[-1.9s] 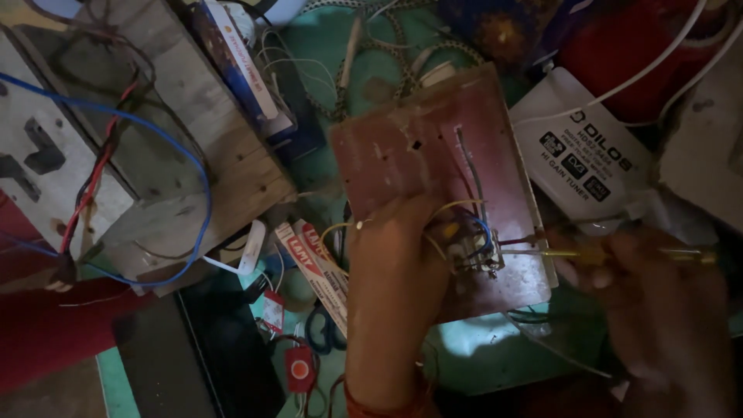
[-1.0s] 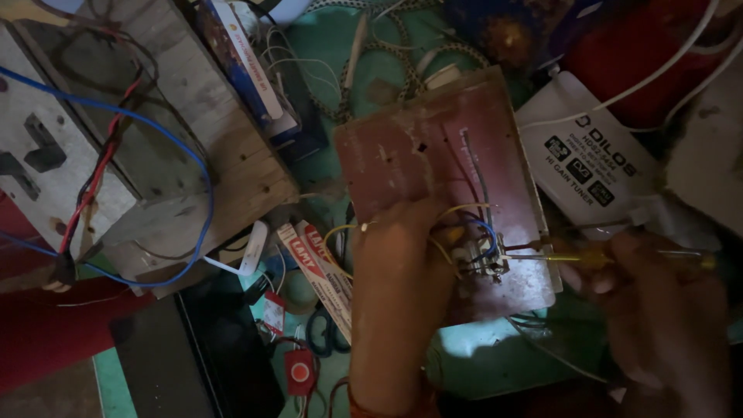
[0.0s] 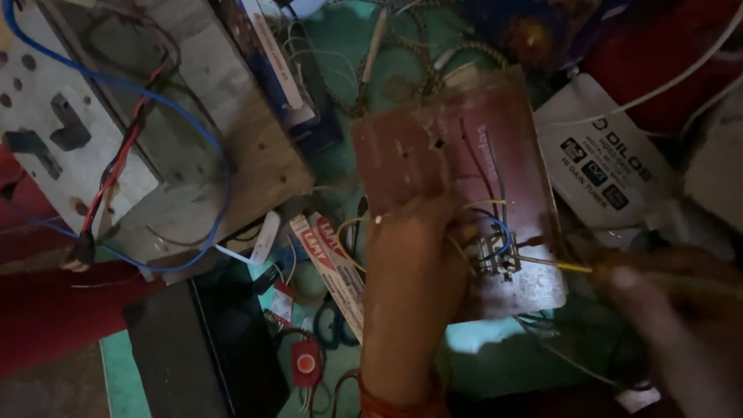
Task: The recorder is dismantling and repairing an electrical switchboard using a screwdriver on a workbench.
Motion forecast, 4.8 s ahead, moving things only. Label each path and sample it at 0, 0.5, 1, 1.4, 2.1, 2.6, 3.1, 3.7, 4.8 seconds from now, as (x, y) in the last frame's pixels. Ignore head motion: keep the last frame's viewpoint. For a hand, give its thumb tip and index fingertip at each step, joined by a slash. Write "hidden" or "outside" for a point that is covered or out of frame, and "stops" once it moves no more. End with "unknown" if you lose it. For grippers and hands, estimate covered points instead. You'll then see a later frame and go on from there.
yellow-handled screwdriver: (627, 276) (660, 271) (705, 263) (609, 263) (623, 244) (539, 246) (549, 250) (526, 236) (542, 233)
left hand: (450, 224)/(461, 214) (429, 235)/(444, 207) (415, 272)/(428, 240) (445, 268)/(439, 246) (448, 261)/(436, 257) (426, 291)/(422, 269) (438, 285)/(419, 277) (428, 283)/(420, 269) (435, 285)/(420, 268)

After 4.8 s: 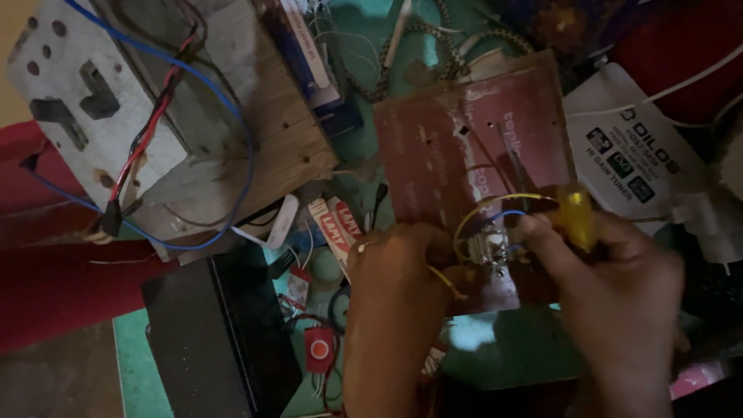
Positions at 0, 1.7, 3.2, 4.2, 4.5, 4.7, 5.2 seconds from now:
yellow-handled screwdriver: (577, 221) hidden (649, 268) (634, 282) (637, 282) (641, 269) (640, 259)
left hand: (462, 269)/(447, 251) (461, 271)/(447, 250) (423, 270)/(440, 243) (427, 266)/(440, 245) (434, 263)/(439, 244) stops

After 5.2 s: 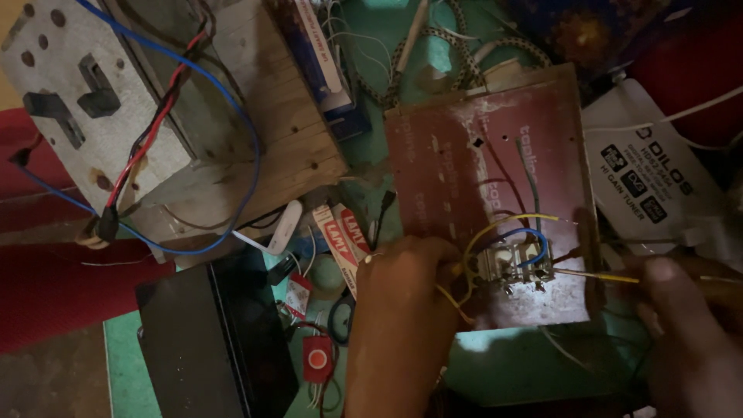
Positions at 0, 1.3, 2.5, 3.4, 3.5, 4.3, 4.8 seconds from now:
yellow-handled screwdriver: (652, 281) (619, 307) (679, 282) (624, 330) (624, 324) (631, 320) (611, 300)
left hand: (445, 276)/(454, 258) (443, 278)/(455, 256) (467, 283)/(462, 266) (478, 286)/(494, 267) (478, 286)/(499, 265) (495, 293)/(506, 273) (489, 274)/(517, 252)
right hand: (658, 263)/(640, 260) (579, 295)/(580, 274) (695, 291)/(686, 281) (609, 324)/(616, 330) (598, 320)/(608, 323) (585, 314)/(601, 294) (582, 298)/(592, 280)

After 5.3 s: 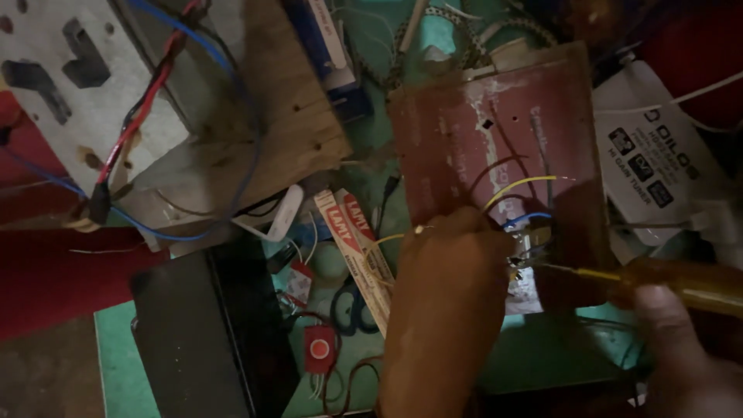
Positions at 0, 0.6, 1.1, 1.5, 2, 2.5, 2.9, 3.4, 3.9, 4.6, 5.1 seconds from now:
yellow-handled screwdriver: (644, 282) (667, 280) (663, 284) (660, 290) (676, 291) (588, 284) (568, 271) (572, 236) (580, 236) (594, 237) (596, 240)
reddish-brown switchboard panel with switches and wires: (497, 186) (498, 187) (500, 186) (498, 187) (501, 198) (482, 202) (466, 213) (463, 206) (457, 208) stops
left hand: (500, 263)/(508, 261) (509, 263)/(508, 263) (514, 266)/(513, 255) (510, 265)/(510, 254) (514, 307)/(536, 254) (554, 229)/(522, 166) (519, 246)/(483, 131) (487, 238)/(483, 159) (485, 236)/(495, 177) (489, 228)/(494, 189) (484, 236)/(499, 195)
right hand: (651, 292)/(635, 296) (683, 275)/(661, 284) (637, 280)/(652, 289) (648, 334)/(644, 306) (713, 280)/(673, 307) (566, 307)/(545, 272) (538, 281)/(523, 252) (530, 247)/(520, 239) (529, 235)/(528, 236) (541, 231)/(537, 229) (560, 242)/(556, 242)

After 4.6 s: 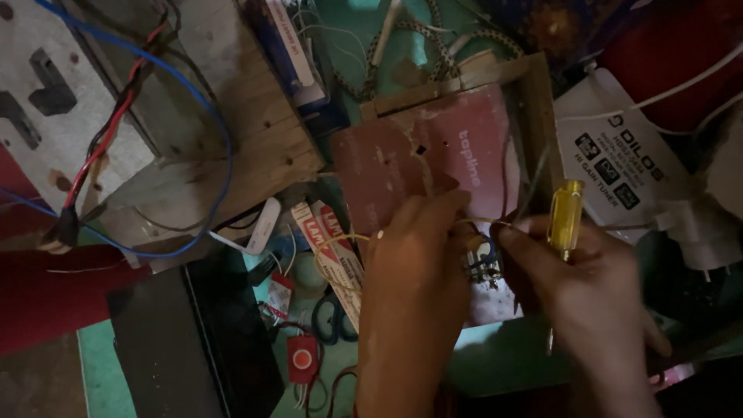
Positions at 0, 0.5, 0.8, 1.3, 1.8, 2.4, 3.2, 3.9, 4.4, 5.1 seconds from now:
yellow-handled screwdriver: (562, 242) (567, 242) (595, 285) (626, 329) (619, 314) (627, 328) (595, 282) hidden hidden (601, 279)
reddish-brown switchboard panel with switches and wires: (426, 214) (428, 211) (442, 215) (449, 203) (437, 195) (441, 194) (459, 196) (558, 110) (527, 135) (449, 211)
left hand: (458, 236)/(462, 197) (454, 244)/(467, 203) (462, 239)/(459, 201) (444, 243)/(444, 224) (432, 257)/(440, 223) (436, 252)/(443, 218) (462, 258)/(459, 222) (627, 270)/(660, 225) (664, 279)/(672, 272) (458, 232)/(445, 207)
right hand: (512, 237)/(509, 234) (532, 246)/(529, 245) unknown

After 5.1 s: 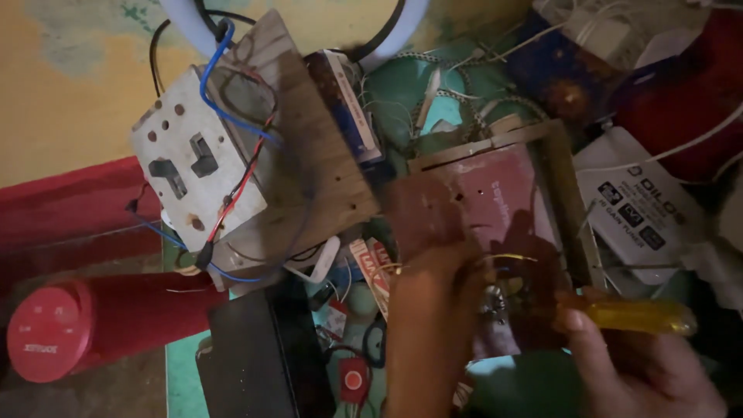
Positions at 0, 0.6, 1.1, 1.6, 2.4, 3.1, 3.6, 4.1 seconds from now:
yellow-handled screwdriver: (609, 315) (613, 313) (618, 334) (626, 335) (546, 336) (558, 360) (565, 375) (571, 330)
reddish-brown switchboard panel with switches and wires: (476, 258) (475, 256) (471, 252) (473, 251) (471, 271) outside outside (489, 388)
left hand: (484, 275)/(472, 255) (488, 273)/(478, 262) (483, 271)/(478, 257) (479, 270)/(480, 261) (484, 302)/(496, 251) outside outside outside
right hand: (576, 321)/(591, 300) (578, 318)/(590, 306) (570, 332)/(590, 323) (585, 338)/(597, 321) (520, 330)/(563, 324) outside/(612, 380) (538, 347)/(528, 349) (533, 318)/(541, 330)

